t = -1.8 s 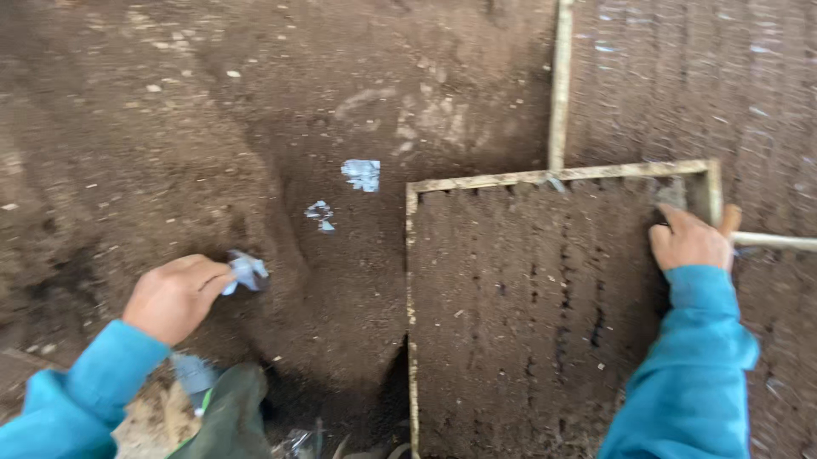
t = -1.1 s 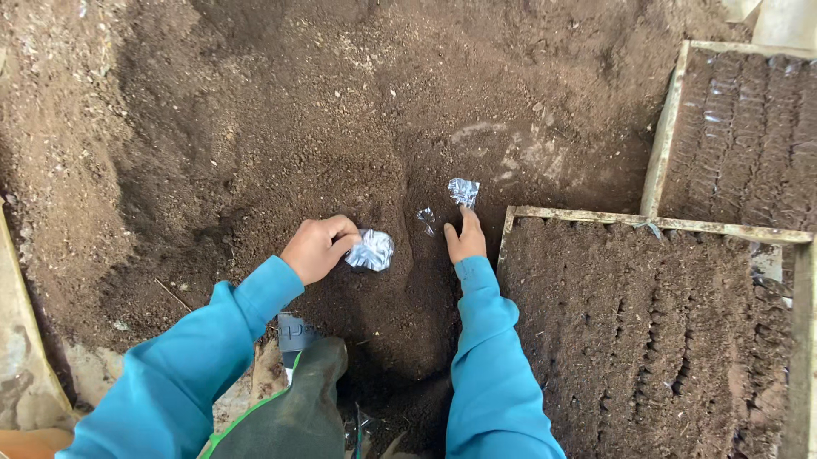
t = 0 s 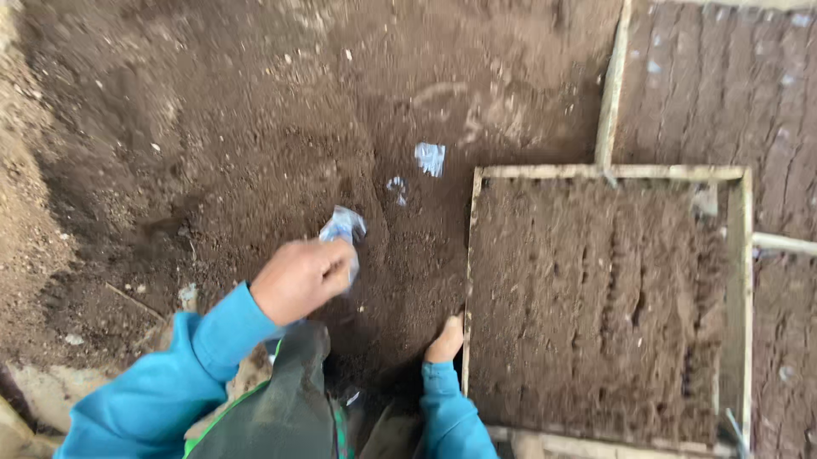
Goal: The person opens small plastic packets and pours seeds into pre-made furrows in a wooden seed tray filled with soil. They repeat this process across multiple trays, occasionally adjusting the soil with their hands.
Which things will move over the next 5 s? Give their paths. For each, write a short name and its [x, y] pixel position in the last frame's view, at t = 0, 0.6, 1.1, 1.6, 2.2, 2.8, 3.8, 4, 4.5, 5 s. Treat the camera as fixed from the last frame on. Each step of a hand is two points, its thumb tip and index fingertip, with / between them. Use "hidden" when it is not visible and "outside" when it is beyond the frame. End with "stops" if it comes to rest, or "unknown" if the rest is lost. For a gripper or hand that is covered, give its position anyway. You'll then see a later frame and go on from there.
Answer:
small clear plastic bag: [349, 265] [402, 301] [411, 292] [387, 280] [389, 291] [402, 288] [414, 262] [416, 257] [399, 282] [402, 278]
left hand: [348, 263]/[342, 269] [397, 290]/[398, 294] [407, 274]/[414, 277] [388, 269]/[380, 272] [379, 293]/[393, 277] [392, 284]/[403, 286] [412, 271]/[410, 270] [416, 273]/[413, 269] [403, 301]/[393, 279] [412, 285]/[400, 250]
right hand: [448, 314]/[458, 302] [453, 282]/[462, 276] [445, 232]/[456, 230] [404, 280]/[395, 288] [401, 295]/[412, 285] [419, 177]/[423, 181] [446, 213]/[437, 207] [434, 277]/[443, 233] [389, 290]/[399, 273] [411, 282]/[411, 255]

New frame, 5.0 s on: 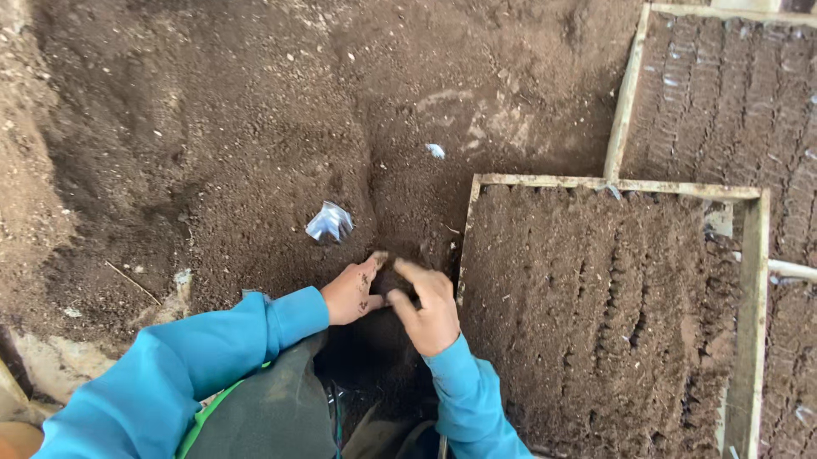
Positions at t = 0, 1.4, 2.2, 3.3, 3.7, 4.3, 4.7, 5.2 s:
small clear plastic bag: hidden [392, 279] [389, 288] [372, 280] [368, 287] [707, 239] [723, 223] hidden
small clear plastic bag: hidden hidden hidden hidden hidden hidden [330, 229] [365, 267]
left hand: [397, 291]/[391, 255] [391, 271]/[396, 275] [401, 272]/[407, 278] [386, 304]/[391, 277] [376, 301]/[370, 269] [324, 234]/[324, 217] [318, 230]/[323, 224] [360, 249]/[370, 252]
right hand: [396, 287]/[398, 259] [400, 197]/[407, 200] [428, 190]/[418, 198] [393, 291]/[405, 244] [385, 267]/[374, 258] [716, 244]/[727, 225] [714, 235]/[711, 224] [405, 178]/[421, 169]

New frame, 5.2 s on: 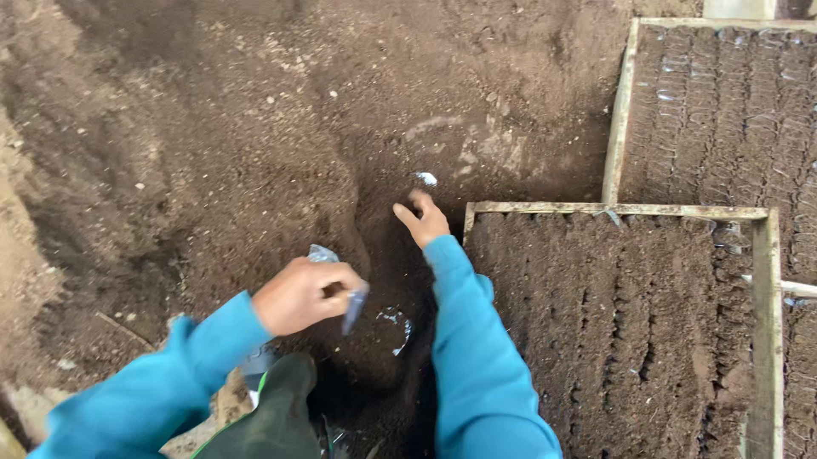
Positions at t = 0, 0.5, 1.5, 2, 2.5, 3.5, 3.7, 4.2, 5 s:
small clear plastic bag: [354, 309] [384, 301] [365, 316] [373, 316] [388, 313] [738, 230] hidden hidden hidden
small clear plastic bag: hidden hidden hidden hidden hidden hidden [317, 257] [380, 300] [369, 315]
left hand: [347, 290]/[358, 293] [389, 297]/[385, 296] [377, 351]/[380, 316] [376, 332]/[375, 301] [392, 325]/[391, 264] [304, 262]/[304, 255] [299, 256]/[305, 254] [391, 304]/[397, 303] [383, 300]/[383, 296]
right hand: [394, 206]/[412, 193] [422, 235]/[398, 241] [390, 327]/[392, 280] [393, 293]/[404, 283] [380, 328]/[396, 279] [718, 240]/[722, 221] [580, 224]/[581, 194] [431, 218]/[430, 221] [414, 231]/[406, 228]

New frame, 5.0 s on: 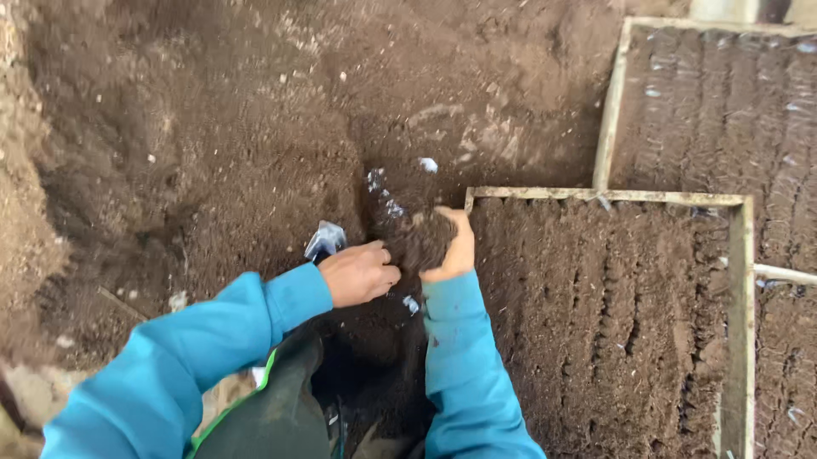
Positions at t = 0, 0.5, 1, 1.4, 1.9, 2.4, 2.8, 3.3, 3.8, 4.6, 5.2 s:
small clear plastic bag: [381, 295] [375, 303] [378, 298] [385, 291] [732, 223] [718, 226] [705, 226] [701, 220] hidden hidden hidden
small clear plastic bag: hidden hidden hidden hidden hidden hidden hidden [329, 241] [342, 254] [397, 260] [393, 255]
left hand: [393, 281]/[393, 278] [387, 336]/[387, 293] [386, 309]/[382, 282] [407, 302]/[388, 266] [327, 260]/[326, 235] [313, 251]/[318, 238] [303, 248]/[304, 240] [317, 248]/[322, 244] [340, 247]/[346, 248] [407, 280]/[405, 278] [395, 279]/[396, 277]
right hand: [423, 218]/[414, 216] [394, 307]/[398, 265] [400, 260]/[417, 252] [385, 304]/[397, 267] [738, 233]/[747, 218] [709, 222]/[705, 214] [683, 220]/[700, 225] [668, 227]/[692, 231] [416, 150]/[419, 105] [422, 207]/[416, 201] [416, 272]/[429, 240]

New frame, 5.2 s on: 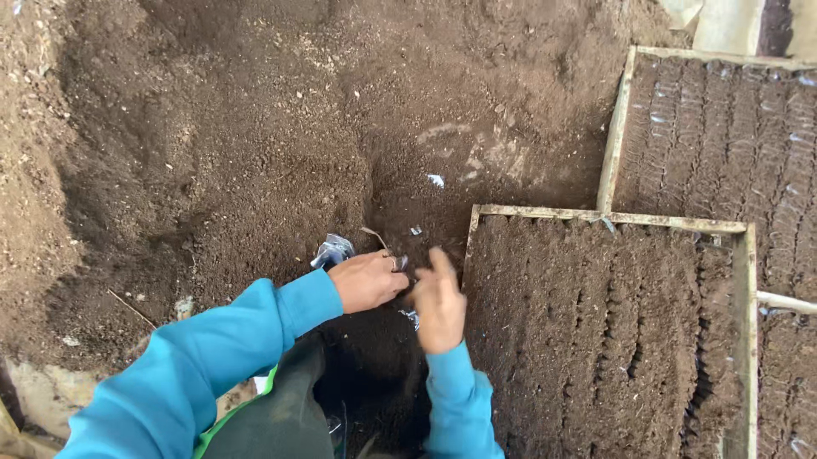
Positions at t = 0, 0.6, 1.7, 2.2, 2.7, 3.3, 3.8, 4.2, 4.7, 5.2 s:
small clear plastic bag: [401, 265] [383, 295] [626, 262] [719, 235] hidden hidden hidden hidden hidden hidden
small clear plastic bag: hidden hidden hidden [336, 254] [370, 300] [397, 298] hidden hidden hidden [387, 293]
left hand: [402, 289]/[403, 287] [390, 316]/[392, 296] [342, 267]/[348, 243] [327, 255]/[334, 255] [367, 281]/[377, 282] [399, 290]/[396, 297] [398, 295]/[387, 294] [408, 289]/[408, 287] [405, 288]/[390, 286] [397, 296]/[397, 301]
right hand: [423, 283]/[437, 251] [426, 256]/[420, 256] [635, 267]/[638, 255] [717, 246]/[711, 230] [435, 248]/[449, 206] [409, 234]/[416, 241] [441, 218]/[429, 233] [456, 227]/[433, 225] [411, 226]/[415, 236] [405, 299]/[417, 258]

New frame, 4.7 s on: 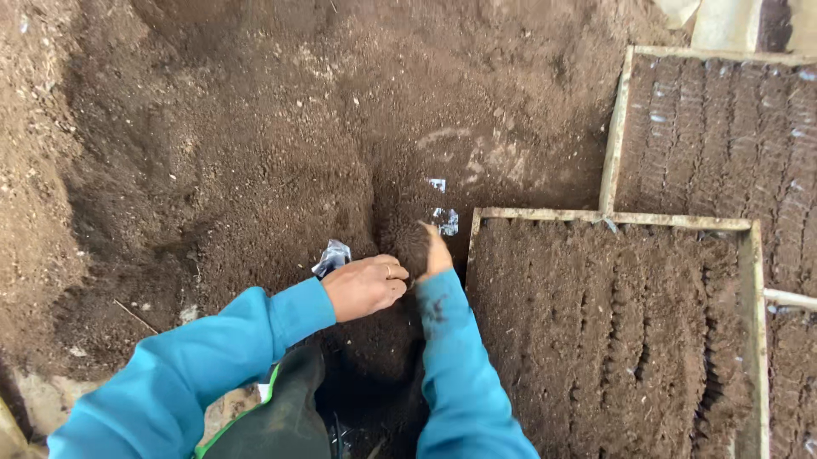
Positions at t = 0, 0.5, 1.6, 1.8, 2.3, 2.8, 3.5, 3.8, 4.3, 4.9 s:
small clear plastic bag: hidden [391, 299] [389, 291] [388, 296] [423, 300] [755, 237] [727, 238] [729, 237] hidden hidden
left hand: [408, 294]/[393, 292] [400, 301]/[400, 306] [404, 305]/[397, 276] [405, 310]/[396, 281] [422, 305]/[432, 249] [420, 310]/[440, 262] [442, 292]/[461, 262] [490, 287]/[510, 253] [759, 370]/[791, 364] [752, 400]/[745, 383]
right hand: [414, 232]/[417, 241] [408, 304]/[419, 264] [421, 255]/[428, 244] [401, 257]/[400, 253] [435, 309]/[436, 298] [774, 242]/[777, 227] [725, 243]/[718, 237] [728, 245]/[721, 244] outside [758, 425]/[757, 411]

